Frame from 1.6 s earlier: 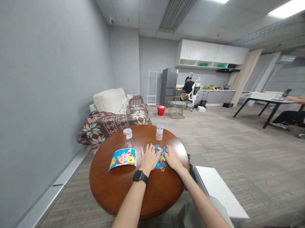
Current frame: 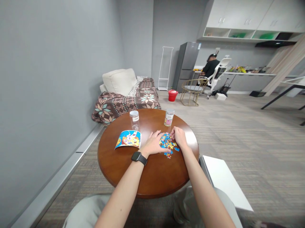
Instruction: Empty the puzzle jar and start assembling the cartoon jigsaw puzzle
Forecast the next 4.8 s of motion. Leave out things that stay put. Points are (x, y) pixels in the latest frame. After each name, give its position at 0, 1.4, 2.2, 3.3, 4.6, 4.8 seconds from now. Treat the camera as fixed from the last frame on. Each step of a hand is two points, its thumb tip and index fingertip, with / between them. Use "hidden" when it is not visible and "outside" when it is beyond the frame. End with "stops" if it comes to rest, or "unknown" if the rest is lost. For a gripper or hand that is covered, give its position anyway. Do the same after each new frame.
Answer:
pile of colorful jigsaw pieces: (168, 144) (163, 141) (161, 142) (159, 144) stops
left hand: (169, 151)/(165, 134) (159, 135)/(158, 130) (157, 144)/(157, 135) (156, 139)/(156, 134) (160, 135)/(156, 132) (160, 134)/(156, 132)
right hand: (174, 128)/(172, 134) (169, 129)/(165, 129) (165, 136)/(163, 134) (159, 137)/(157, 137) (161, 134)/(159, 132) (161, 134)/(159, 132)

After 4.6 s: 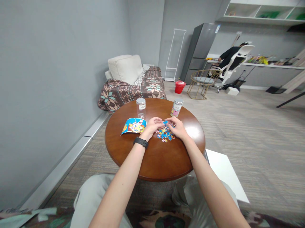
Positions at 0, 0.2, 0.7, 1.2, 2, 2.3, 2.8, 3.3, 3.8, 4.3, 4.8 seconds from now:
right hand: (167, 124)/(165, 122) (167, 124)/(165, 121) (167, 123)/(165, 121) (168, 123)/(166, 120) (168, 122)/(166, 122) (168, 122)/(167, 122) (167, 124)/(168, 124) stops

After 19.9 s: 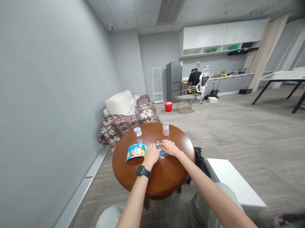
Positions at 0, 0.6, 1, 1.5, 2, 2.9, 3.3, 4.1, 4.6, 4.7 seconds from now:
left hand: (156, 149)/(157, 148) (160, 160)/(159, 153) (160, 163)/(161, 153) (160, 164)/(161, 153) (159, 165)/(161, 155) (156, 146)/(158, 143) (153, 146)/(157, 144) (157, 152)/(155, 145) (154, 146)/(155, 143) (153, 146)/(154, 143)
right hand: (161, 146)/(159, 146) (166, 151)/(165, 146) (167, 153)/(164, 146) (167, 154)/(165, 148) (167, 154)/(165, 147) (168, 150)/(165, 144) (160, 141)/(156, 141) (157, 149)/(155, 144) (161, 144)/(158, 143) (162, 144)/(158, 143)

